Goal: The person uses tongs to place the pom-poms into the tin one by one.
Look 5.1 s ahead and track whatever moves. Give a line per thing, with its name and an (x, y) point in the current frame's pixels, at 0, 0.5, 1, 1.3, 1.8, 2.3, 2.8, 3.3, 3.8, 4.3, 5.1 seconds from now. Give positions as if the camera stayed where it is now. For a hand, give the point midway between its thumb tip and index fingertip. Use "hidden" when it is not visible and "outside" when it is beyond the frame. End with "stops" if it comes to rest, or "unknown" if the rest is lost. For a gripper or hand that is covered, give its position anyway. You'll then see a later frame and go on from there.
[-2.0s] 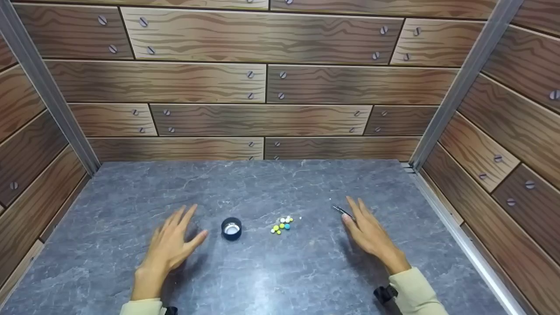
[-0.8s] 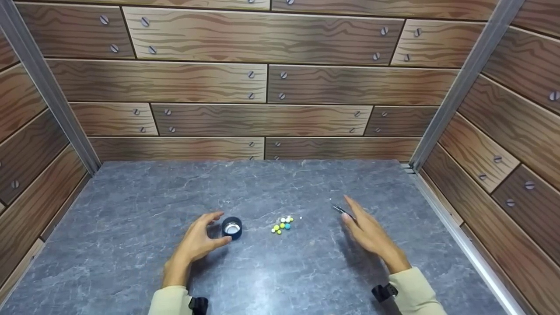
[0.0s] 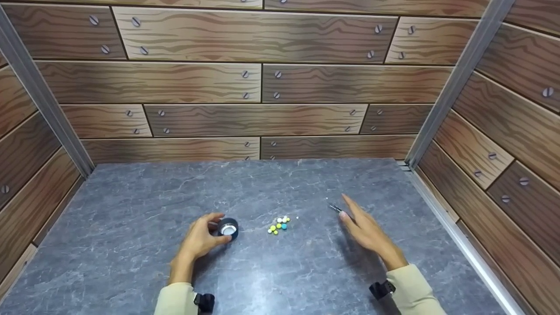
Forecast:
small metal tongs: (338, 210) (338, 210) (338, 209) (337, 209) (336, 211) (337, 208) (327, 205) (314, 207) (308, 210) (306, 211) (302, 214)
right hand: (348, 206) (351, 209) (348, 212) (346, 214) (344, 215) (344, 212) (333, 208) (317, 210) (312, 212) (310, 213) (305, 217)

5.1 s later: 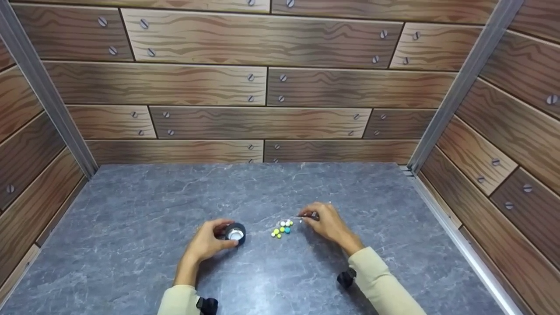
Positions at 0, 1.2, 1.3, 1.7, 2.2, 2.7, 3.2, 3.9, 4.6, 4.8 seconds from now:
small metal tongs: (306, 217) (306, 220) (305, 220) (303, 220) (303, 220) (302, 222) (300, 217) (277, 218) (260, 225) (258, 225)
white pom-pom: (288, 222) (288, 222) (288, 222) (288, 222) (288, 222) (288, 223) (283, 222) (262, 223) (245, 229) (242, 230)
right hand: (309, 220) (308, 222) (308, 223) (307, 223) (307, 223) (306, 224) (303, 220) (283, 221) (267, 227) (264, 228)

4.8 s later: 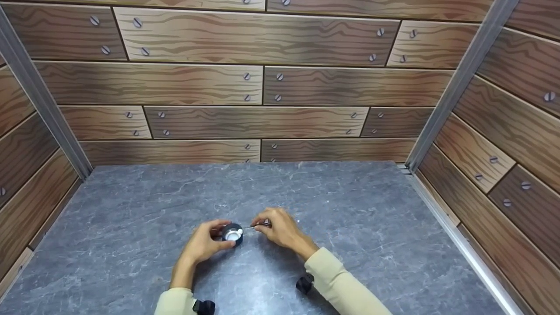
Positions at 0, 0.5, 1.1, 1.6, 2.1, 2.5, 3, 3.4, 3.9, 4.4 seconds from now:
small metal tongs: (255, 226) (255, 226) (256, 226) (255, 227) (262, 224) (276, 219) (294, 214) (298, 216) stops
white pom-pom: (240, 231) (240, 231) (240, 231) (239, 232) (228, 234) stops
right hand: (262, 229) (263, 228) (262, 229) (262, 229) (267, 226) (278, 222) (297, 218) (302, 220) stops

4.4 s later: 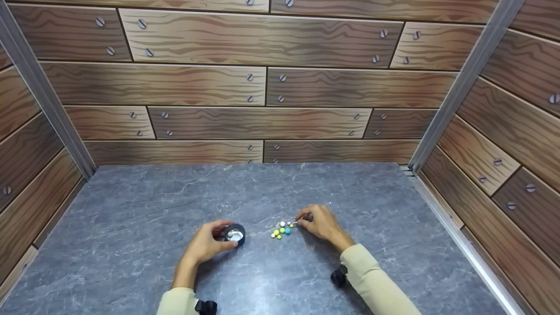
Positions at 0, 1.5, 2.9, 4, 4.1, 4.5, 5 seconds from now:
small metal tongs: (299, 220) (277, 217) (250, 229) (274, 224) (276, 223) (292, 217) (302, 218)
tiny white pom-pom: (288, 223) (263, 219) (236, 232) hidden hidden hidden hidden
right hand: (305, 223) (281, 220) (257, 231) (276, 226) (279, 226) (293, 220) (303, 221)

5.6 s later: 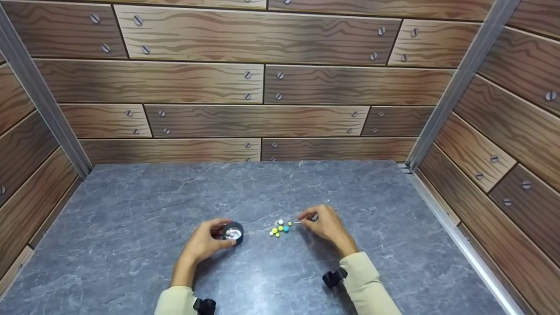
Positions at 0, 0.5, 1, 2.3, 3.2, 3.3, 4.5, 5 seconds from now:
small metal tongs: (304, 220) (304, 221) (302, 223) (299, 222) (299, 221) (299, 221) (294, 219) (276, 220)
small yellow pom-pom: (290, 224) (290, 224) (290, 224) (286, 224) (288, 223) (288, 222) (282, 222) (263, 223)
right hand: (308, 223) (309, 223) (309, 225) (304, 224) (304, 222) (304, 222) (298, 221) (281, 223)

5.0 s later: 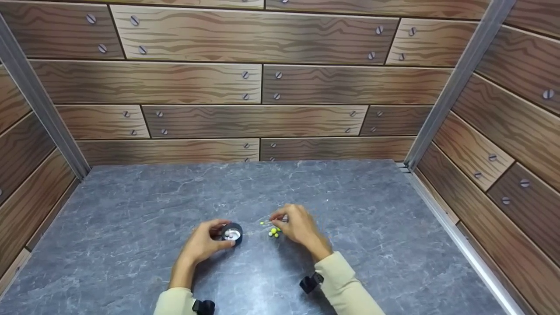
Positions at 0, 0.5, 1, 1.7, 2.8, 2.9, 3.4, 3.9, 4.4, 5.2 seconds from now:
small metal tongs: (275, 220) (254, 223) (250, 227) (273, 221) (293, 225) (293, 226) (291, 229) (290, 232) (287, 233) (282, 230)
small yellow pom-pom: (262, 223) (241, 226) (233, 234) hidden hidden hidden hidden hidden hidden hidden
right hand: (280, 223) (260, 225) (255, 228) (276, 224) (296, 228) (297, 229) (296, 233) (294, 234) (291, 236) (287, 233)

